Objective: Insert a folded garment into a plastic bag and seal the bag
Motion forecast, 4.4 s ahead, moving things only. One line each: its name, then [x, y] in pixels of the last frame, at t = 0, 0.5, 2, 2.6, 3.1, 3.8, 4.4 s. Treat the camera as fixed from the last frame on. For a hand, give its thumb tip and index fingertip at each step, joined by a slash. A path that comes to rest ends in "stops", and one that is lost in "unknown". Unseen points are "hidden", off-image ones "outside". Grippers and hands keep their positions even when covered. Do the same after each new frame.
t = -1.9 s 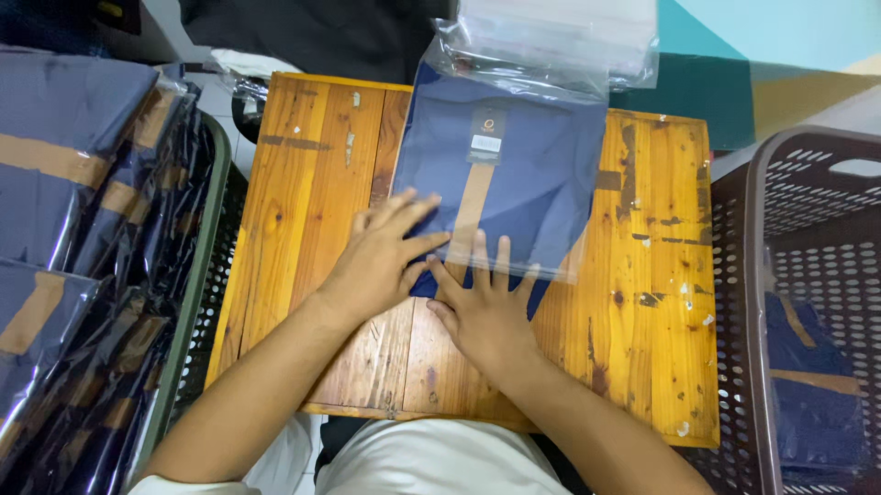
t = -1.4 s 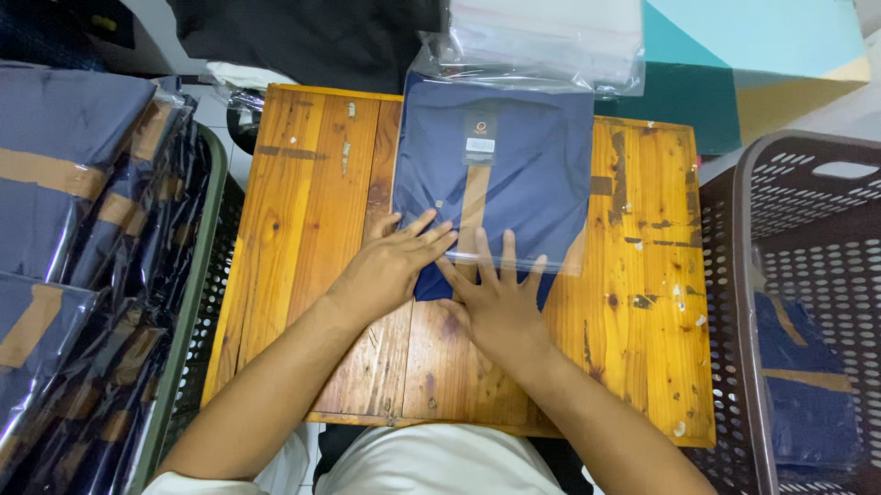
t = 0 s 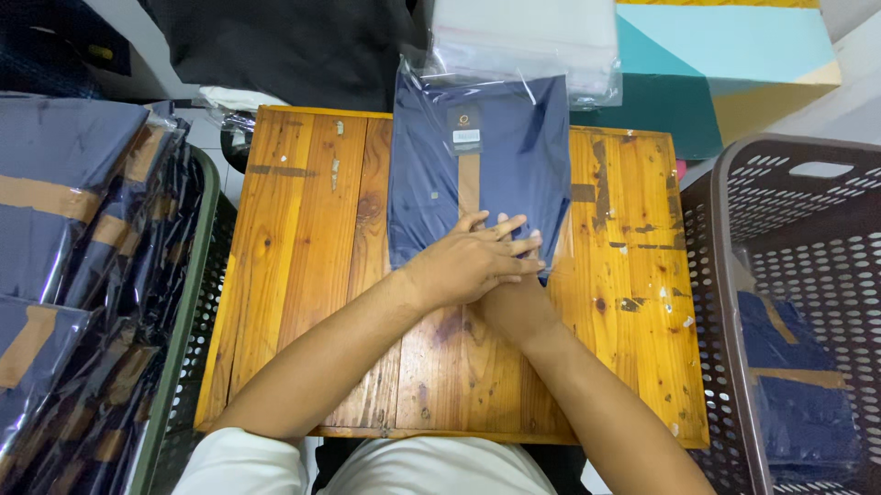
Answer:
folded navy shirt with tan trim: [479, 182] [479, 184] [467, 211] [468, 215] [466, 206] [475, 210] [478, 214]
clear plastic bag: [479, 172] [479, 173] [467, 208] [468, 212] [466, 207] [475, 212] [478, 215]
left hand: [521, 281]/[539, 269] [394, 189]/[352, 163] [414, 302]/[384, 233] [416, 298]/[375, 236] [403, 310]/[415, 261] [430, 325]/[458, 294] [447, 331]/[460, 312]
right hand: [456, 286]/[461, 261] [458, 288]/[440, 255] [453, 323]/[449, 268] [468, 326]/[430, 283] [461, 293]/[431, 254] [477, 324]/[469, 290] [523, 322]/[545, 285]

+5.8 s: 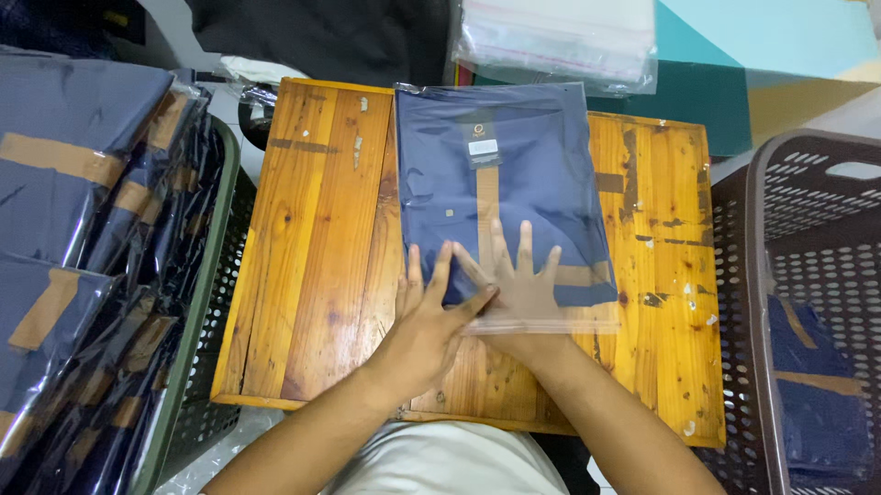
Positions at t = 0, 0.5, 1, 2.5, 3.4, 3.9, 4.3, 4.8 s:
left hand: [460, 325]/[492, 291] [460, 326]/[488, 291] [530, 302]/[555, 272] [587, 301]/[618, 289] [592, 305]/[624, 278] [568, 305]/[581, 248] [547, 268]/[546, 217] [401, 196]/[383, 195]
right hand: [449, 314]/[446, 248] [447, 287]/[442, 230] [507, 237]/[536, 197] [475, 230]/[502, 176] [498, 199]/[547, 166] [562, 265]/[598, 229] [536, 269]/[585, 228] [492, 317]/[508, 258]

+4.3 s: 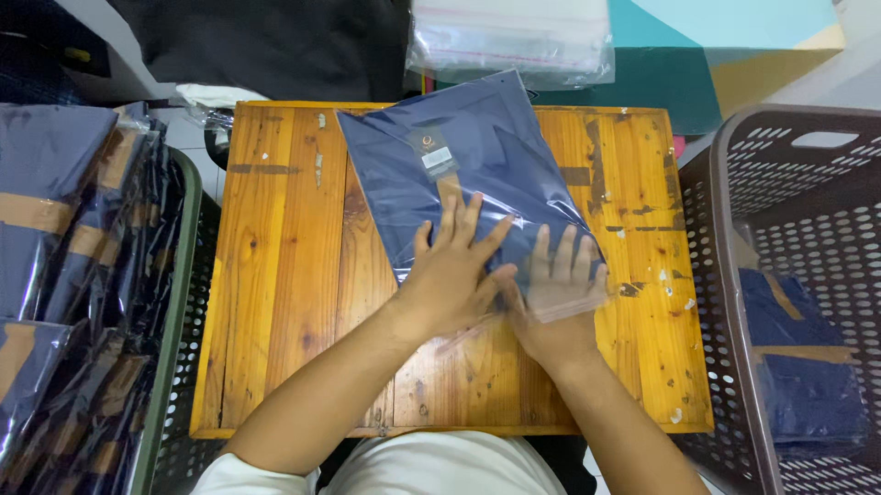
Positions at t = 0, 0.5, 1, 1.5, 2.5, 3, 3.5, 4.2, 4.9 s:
folded navy shirt with tan trim: [468, 194] [464, 203] stops
clear plastic bag: [471, 203] [467, 213] [465, 208] [459, 215] stops
left hand: [512, 272]/[509, 219] [364, 210]/[348, 209] [368, 206]/[364, 208] [381, 209]/[383, 209] [497, 319]/[507, 246] [530, 331]/[561, 298] [537, 338]/[560, 318] [499, 280]/[499, 228] [479, 263]/[474, 203]
right hand: [506, 272]/[552, 225] [467, 323]/[478, 262] [447, 319]/[434, 297] [422, 329]/[404, 287] [498, 335]/[521, 280] [508, 353]/[522, 342] [521, 338]/[528, 318] [540, 166]/[556, 162] [502, 114]/[511, 134]

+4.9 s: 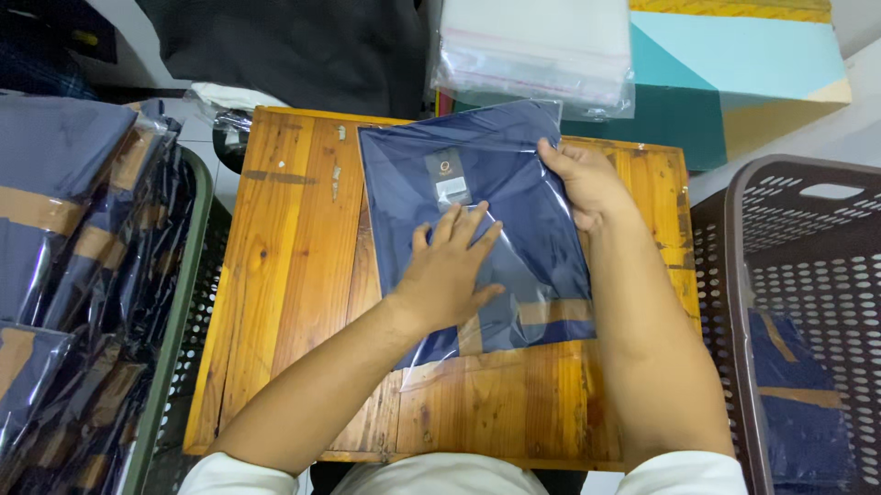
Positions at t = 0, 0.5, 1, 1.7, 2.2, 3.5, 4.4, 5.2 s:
left hand: [499, 291]/[497, 229] [501, 273]/[490, 217] [464, 219]/[445, 174] [459, 206]/[431, 164] [455, 185]/[405, 134] [452, 367]/[446, 359] [466, 366]/[480, 346] [475, 377]/[505, 347]
right hand: [530, 143]/[535, 162] [553, 163]/[548, 151] [488, 189]/[511, 152] [484, 194]/[511, 153] [485, 203]/[510, 153] [459, 391]/[478, 384] [445, 345]/[434, 292] [432, 287]/[437, 251]

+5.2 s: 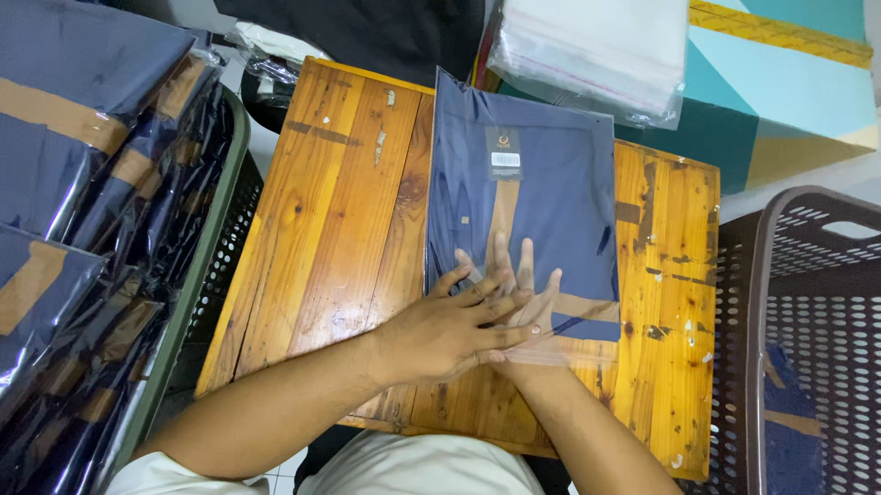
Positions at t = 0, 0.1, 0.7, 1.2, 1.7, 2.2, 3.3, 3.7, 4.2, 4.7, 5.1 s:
folded navy shirt with tan trim: [522, 217] [522, 213] [520, 210] [525, 210] [528, 212] [520, 244] [561, 266] [532, 262] [502, 282] [496, 254] [533, 285]
clear plastic bag: [522, 226] [521, 222] [518, 218] [524, 218] [528, 218] [520, 248] [568, 267] [538, 263] [511, 283] [504, 253] [539, 280]
left hand: [506, 359]/[539, 333] [503, 360]/[535, 331] [422, 248]/[421, 220] [431, 276]/[441, 270] [449, 266]/[454, 258] [512, 278]/[518, 274] [418, 236]/[424, 182] [418, 199]/[414, 194] [391, 247]/[378, 234] [393, 245]/[353, 210] [456, 383]/[421, 328]
right hand: [463, 267]/[476, 232] [465, 285]/[460, 246] [510, 374]/[539, 319] [610, 347]/[636, 324] [609, 342]/[615, 329] [532, 361]/[555, 313] [634, 316]/[644, 292] [635, 280]/[636, 260] [631, 291]/[630, 284] [618, 320]/[631, 305] [646, 262]/[650, 247]

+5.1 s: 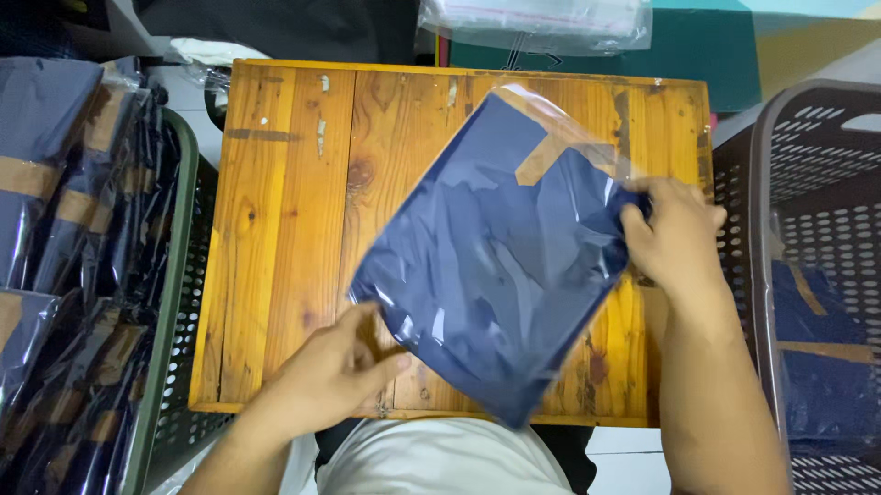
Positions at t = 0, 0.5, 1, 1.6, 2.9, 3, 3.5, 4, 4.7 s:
folded navy shirt with tan trim: [496, 254] [482, 298] [479, 298] [479, 291] [462, 286] stops
clear plastic bag: [501, 247] [484, 290] [481, 290] [481, 283] [463, 278] stops
left hand: [411, 369]/[381, 316] [461, 185]/[460, 140] [434, 155]/[430, 147] [417, 141]/[414, 145] [401, 125]/[404, 125] [405, 127]/[410, 124] [394, 136]/[410, 120] [412, 125]/[415, 116] [410, 135]/[418, 121]
right hand: [625, 208]/[629, 190] [562, 179]/[570, 167] [563, 178]/[580, 172] [574, 167]/[576, 166] [415, 130]/[416, 120] [417, 127]/[415, 117] [411, 123]/[411, 115] [422, 112]/[417, 114] [415, 119]/[415, 120]

